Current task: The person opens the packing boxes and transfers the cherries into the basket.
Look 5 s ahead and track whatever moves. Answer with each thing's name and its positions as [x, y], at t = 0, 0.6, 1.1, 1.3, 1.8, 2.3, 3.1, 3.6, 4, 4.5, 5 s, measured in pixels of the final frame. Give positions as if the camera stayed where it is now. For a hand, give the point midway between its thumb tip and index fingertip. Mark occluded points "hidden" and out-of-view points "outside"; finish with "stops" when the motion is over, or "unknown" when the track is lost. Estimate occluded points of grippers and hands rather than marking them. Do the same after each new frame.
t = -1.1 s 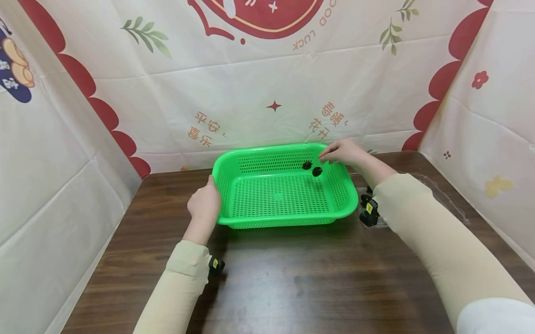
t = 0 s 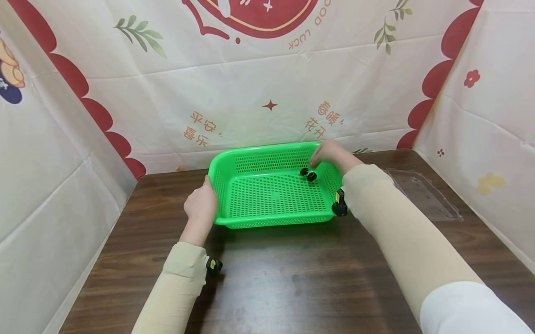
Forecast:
right hand: [319, 165] [319, 164] [319, 157] [322, 156] [336, 163] [356, 169] [370, 199] [376, 205] [377, 203] [378, 204] [375, 193]

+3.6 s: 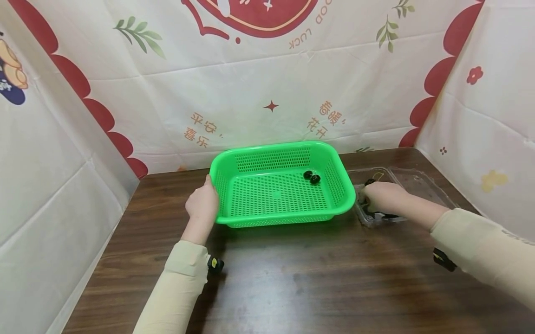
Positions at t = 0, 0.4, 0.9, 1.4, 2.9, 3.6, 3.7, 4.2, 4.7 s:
dark cherry pair with stems: [366, 204] [366, 203] [368, 206] [371, 192] [345, 171] [321, 176] [320, 177] [317, 185] [317, 189]
right hand: [379, 205] [380, 203] [381, 204] [378, 193] [349, 157] [330, 167] [329, 168] [326, 176] [325, 180]

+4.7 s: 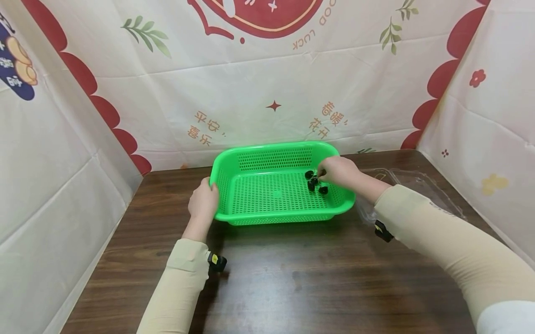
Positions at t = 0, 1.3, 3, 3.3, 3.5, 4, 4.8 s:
dark cherry pair with stems: [389, 210] [389, 210] [389, 210] [389, 210] [390, 209] [389, 209] [385, 195]
right hand: [326, 180] [334, 181] [405, 194] [408, 200] [406, 201] [405, 199] [404, 191]

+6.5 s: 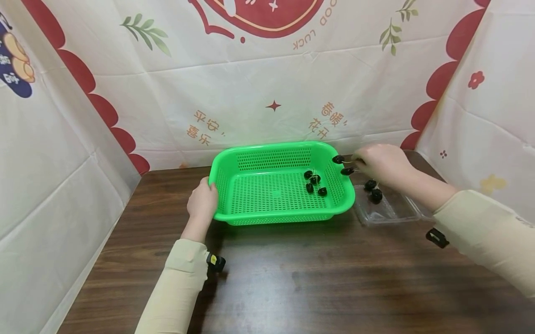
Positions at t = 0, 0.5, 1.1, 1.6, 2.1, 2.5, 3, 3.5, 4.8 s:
dark cherry pair with stems: [343, 165] [329, 179] [321, 188] [320, 195] stops
right hand: [365, 165] [353, 173] [340, 183] [335, 190] [334, 190] [332, 190] [338, 184] [360, 174] [390, 180]

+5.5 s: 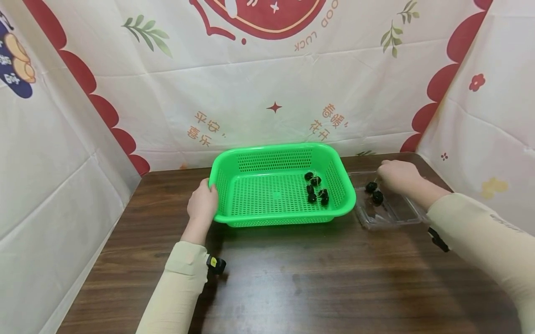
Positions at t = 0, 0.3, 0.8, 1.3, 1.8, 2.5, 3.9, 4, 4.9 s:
dark cherry pair with stems: [374, 193] [375, 192] [375, 193] [373, 186] [370, 175] [364, 167] [326, 194] [326, 193] [322, 201]
right hand: [393, 184] [393, 183] [392, 182] [389, 178] [392, 174] [381, 160] [337, 181] [335, 182] [328, 191]

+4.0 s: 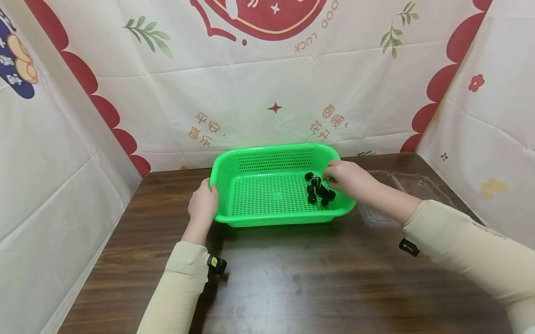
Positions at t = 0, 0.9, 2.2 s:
dark cherry pair with stems: [326, 193] [322, 201] [322, 204]
right hand: [335, 183] [328, 191] [329, 192]

